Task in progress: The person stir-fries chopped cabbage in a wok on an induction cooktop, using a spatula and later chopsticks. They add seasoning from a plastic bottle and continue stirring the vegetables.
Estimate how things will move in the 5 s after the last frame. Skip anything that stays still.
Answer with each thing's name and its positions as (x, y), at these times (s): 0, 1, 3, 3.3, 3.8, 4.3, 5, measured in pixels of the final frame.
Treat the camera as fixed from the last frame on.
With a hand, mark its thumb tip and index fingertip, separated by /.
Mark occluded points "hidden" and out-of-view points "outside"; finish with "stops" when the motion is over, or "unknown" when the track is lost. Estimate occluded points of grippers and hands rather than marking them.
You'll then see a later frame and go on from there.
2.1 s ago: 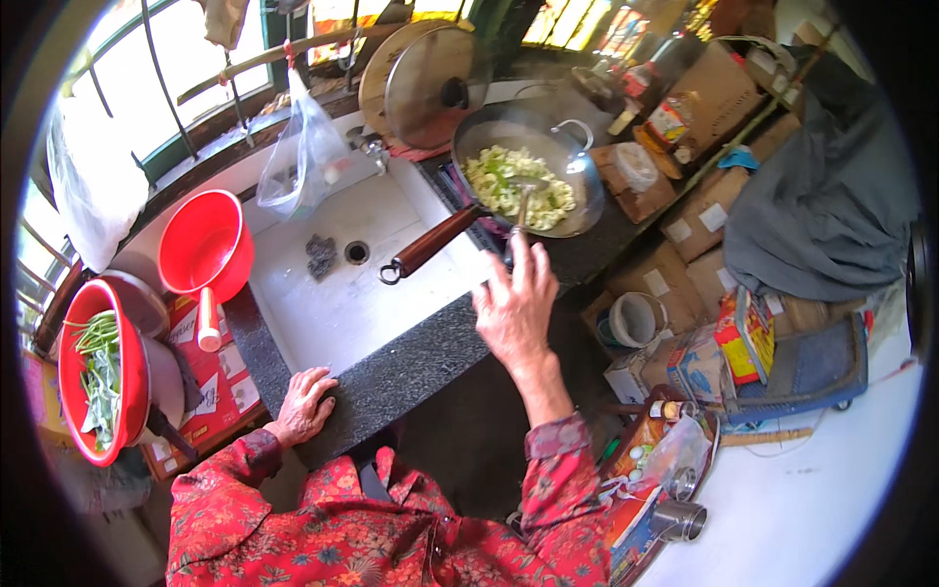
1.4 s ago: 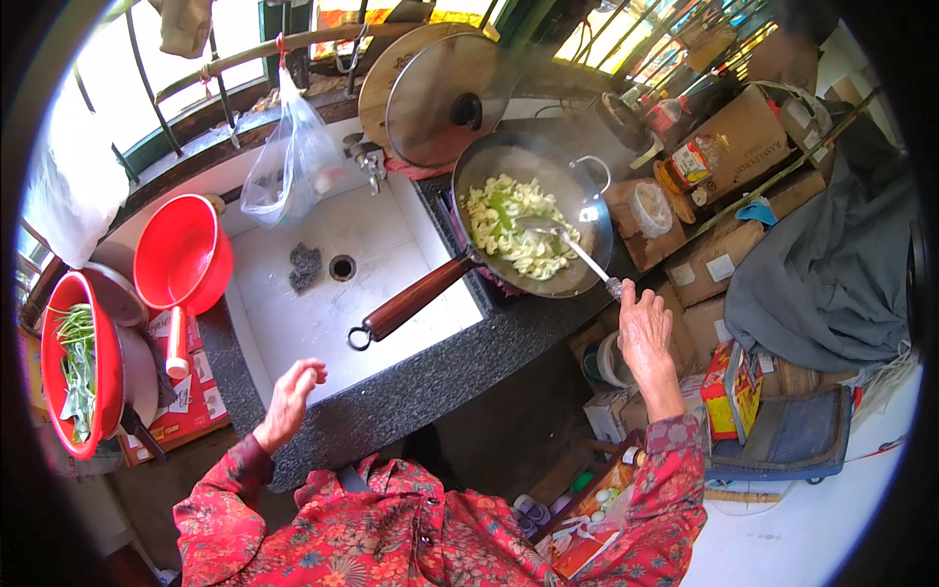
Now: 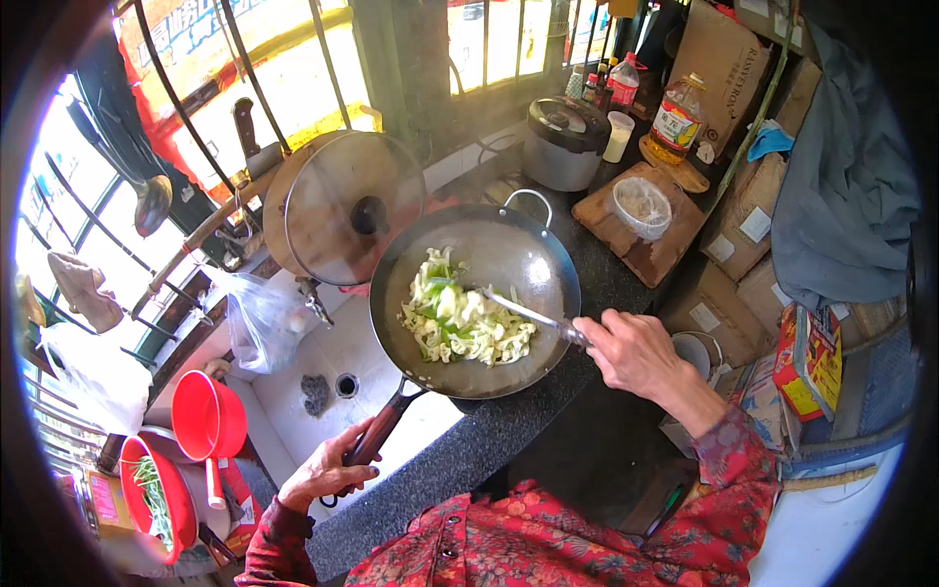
metal spatula with dark handle: (521, 310) (502, 282) (456, 380) (462, 344) (420, 298) (534, 287) (565, 379)
left hand: (376, 474)/(373, 420) (338, 446)/(343, 397) (430, 479)/(441, 442) (430, 477)/(443, 445) (424, 474)/(439, 447) (416, 481)/(431, 447) (403, 477)/(419, 446)
right hand: (596, 351)/(585, 326) (572, 297)/(553, 278) (537, 442)/(521, 401) (513, 384)/(507, 358) (444, 305)/(432, 294) (621, 315)/(593, 292) (648, 412)/(621, 396)

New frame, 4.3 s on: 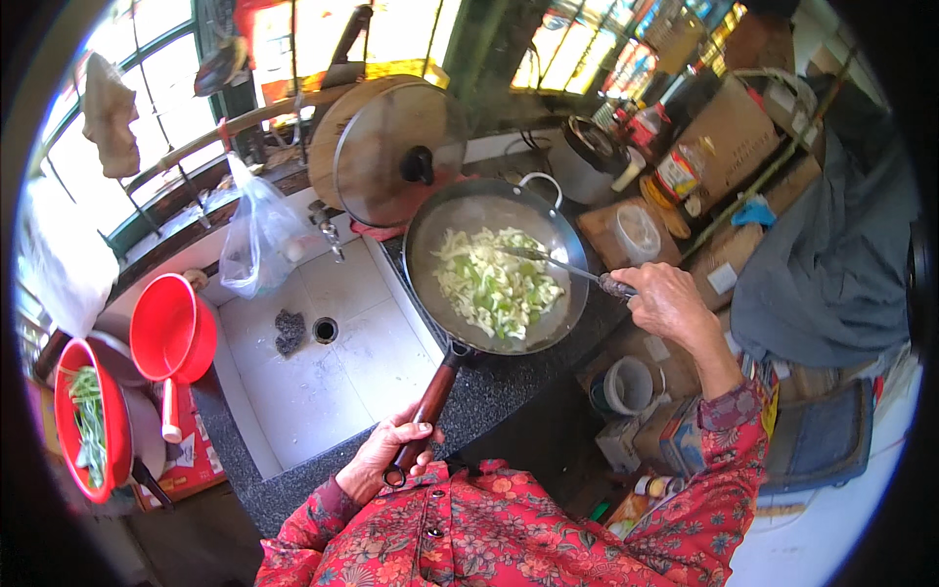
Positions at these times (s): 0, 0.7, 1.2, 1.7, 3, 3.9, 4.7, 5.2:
metal spatula with dark handle: (565, 267) (578, 350) (613, 303) (612, 290) (571, 248) (579, 229) (565, 268) (581, 306)
left hand: (427, 428)/(434, 399) (413, 423)/(422, 396) (404, 417)/(412, 389) (389, 409)/(396, 383) (346, 375)/(354, 349) (341, 364)/(352, 342) (349, 360)/(359, 339) (364, 376)/(375, 349)
right hand: (639, 302)/(619, 281) (641, 389)/(622, 371) (669, 330)/(653, 314) (667, 327)/(655, 316) (617, 274)/(602, 269) (648, 247)/(630, 235) (667, 276)/(634, 258) (640, 333)/(629, 313)

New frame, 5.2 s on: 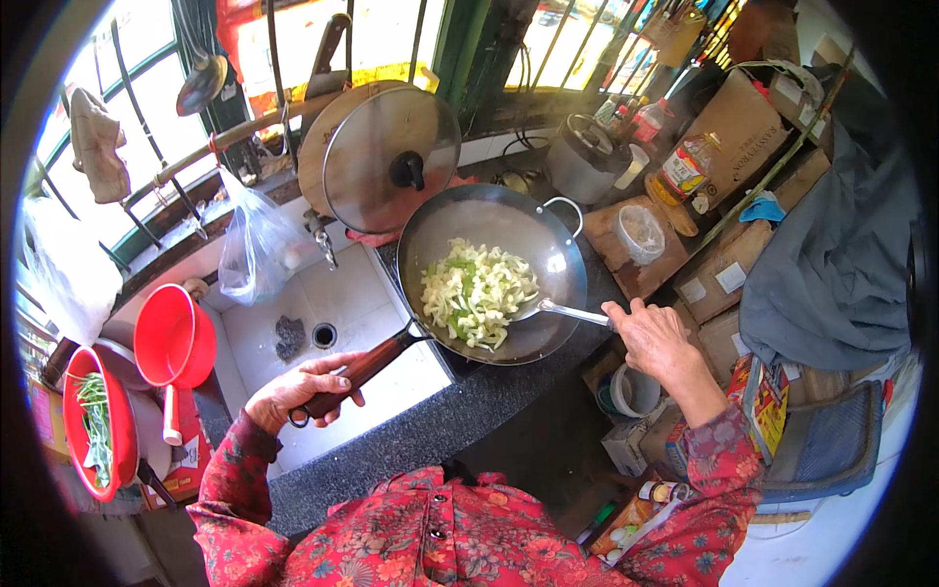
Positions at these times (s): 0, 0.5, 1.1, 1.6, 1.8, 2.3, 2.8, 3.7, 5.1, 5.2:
metal spatula with dark handle: (572, 313) (540, 345) (497, 312) (489, 250) (507, 239) (553, 316) (548, 329) (533, 297) (535, 325) (525, 327)
left hand: (347, 384)/(362, 356) (381, 408)/(401, 396) (400, 418)/(415, 403) (402, 416)/(417, 400) (395, 414)/(412, 397) (385, 407)/(404, 397) (384, 403)/(403, 394) (380, 393)/(399, 392) (293, 456)/(293, 443) (295, 456)/(295, 443)
right hand: (635, 340)/(623, 320) (604, 380)/(594, 357) (542, 347)/(552, 342) (525, 271)/(536, 270) (549, 279)/(554, 265) (612, 377)/(599, 343) (599, 394)/(586, 362) (565, 350)/(557, 324) (571, 397)/(567, 364) (564, 397)/(560, 366)

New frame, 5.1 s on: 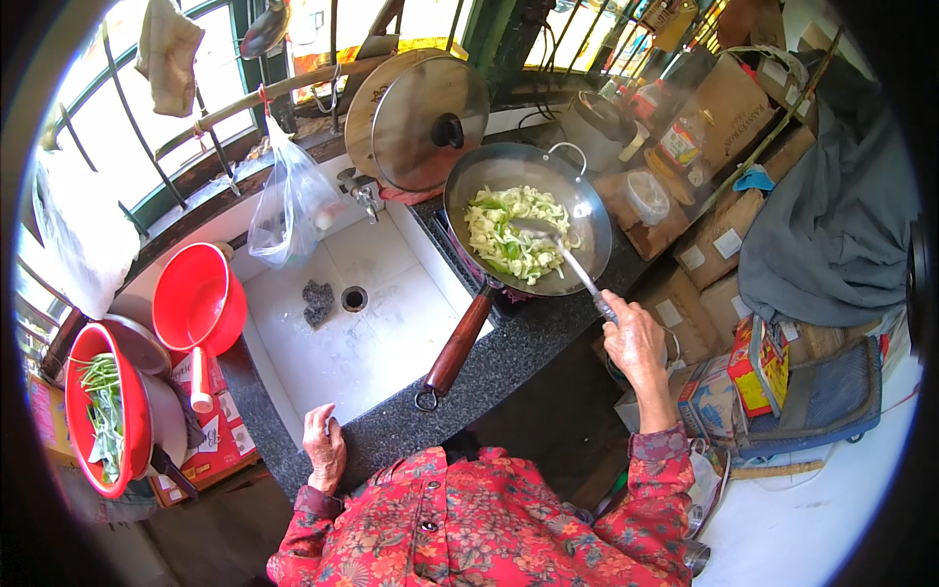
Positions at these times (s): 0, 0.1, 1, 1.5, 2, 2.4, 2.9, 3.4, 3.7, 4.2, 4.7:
metal spatula with dark handle: (574, 266) (563, 269) (504, 279) stops
left hand: (330, 422)/(331, 408) (332, 422)/(332, 408) (411, 435)/(422, 422) (439, 386)/(425, 360) (431, 380)/(417, 361) (428, 397)/(415, 375) (433, 395)/(423, 380) (501, 378)/(488, 366) (560, 352)/(546, 343) (576, 388)/(558, 385) (589, 400)/(571, 395)
right hand: (614, 325)/(608, 295) (607, 327)/(601, 299) (489, 317)/(493, 298) (599, 460)/(601, 451) (592, 462)/(589, 465) (594, 419)/(591, 418) (651, 336)/(645, 333) (675, 223)/(672, 221) (674, 171)/(671, 174) (650, 89)/(657, 85) (656, 77)/(659, 84)

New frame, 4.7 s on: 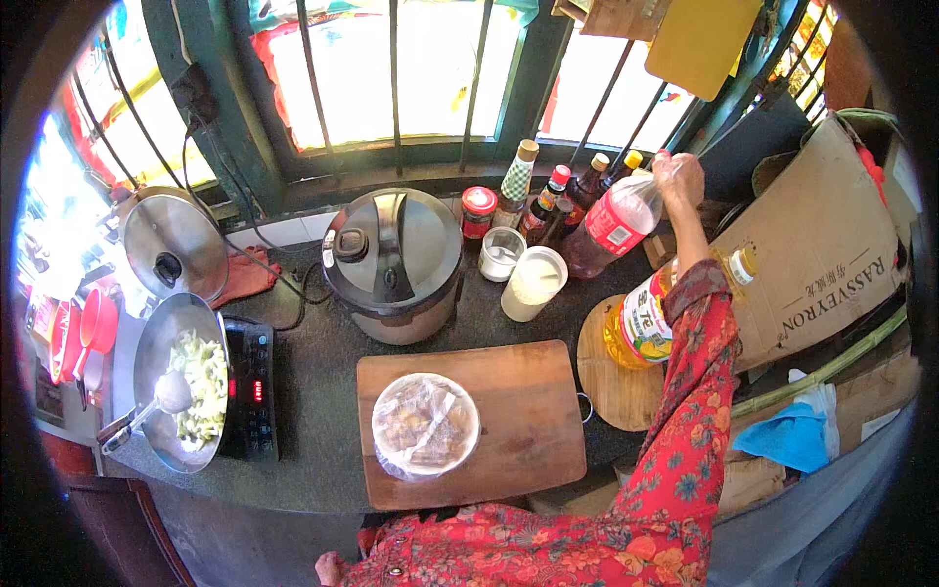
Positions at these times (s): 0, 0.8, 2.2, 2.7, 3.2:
large plastic bottle with red label: (615, 223) (583, 226) (295, 478) (299, 478) (295, 485)
small red bottle cap: (663, 160) (718, 42) (248, 502) (245, 503) (238, 505)
left hand: (347, 556)/(333, 539) (333, 534)/(338, 537) (321, 503)/(228, 445) (319, 498)/(264, 454) (314, 500)/(264, 457)
right hand: (659, 152)/(670, 168) outside/(718, 34) (243, 484)/(269, 467) (248, 493)/(260, 481) (250, 507)/(252, 477)

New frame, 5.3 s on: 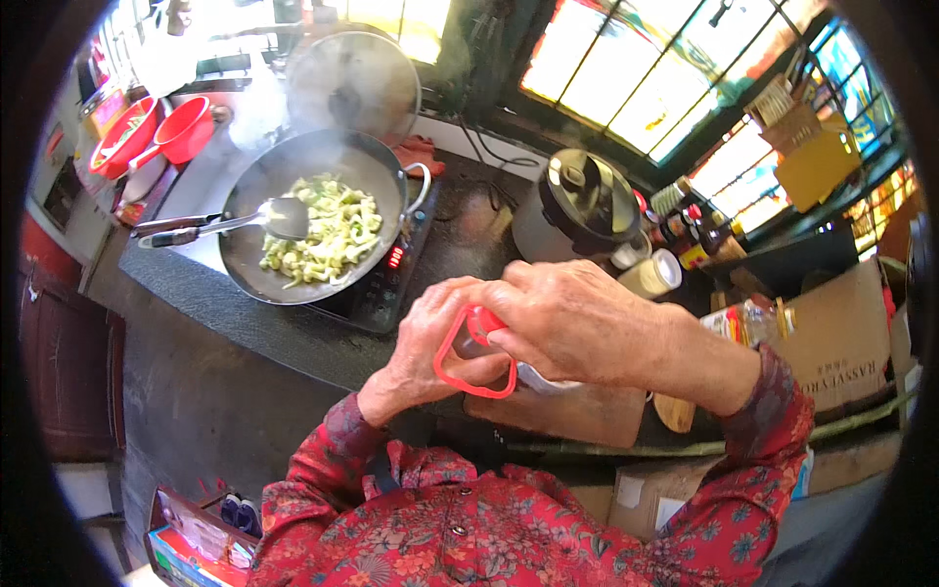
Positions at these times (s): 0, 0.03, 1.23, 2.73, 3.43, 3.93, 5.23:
large plastic bottle with red label: (469, 340) (469, 343) (453, 342) (458, 342) (418, 367) (263, 384) (186, 343)
small red bottle cap: (486, 323) (485, 325) (612, 313) (592, 404) stops
left hand: (504, 361)/(493, 294) (503, 361)/(492, 294) (484, 361)/(450, 291) (463, 386)/(421, 297) (365, 363)/(403, 356) (235, 414)/(282, 383) (123, 414)/(154, 389)
right hand: (502, 343)/(515, 318) (505, 346)/(513, 323) (589, 349)/(594, 305) (487, 392)/(478, 362) (471, 347)/(438, 304) (226, 365)/(197, 327) (198, 351)/(210, 264)

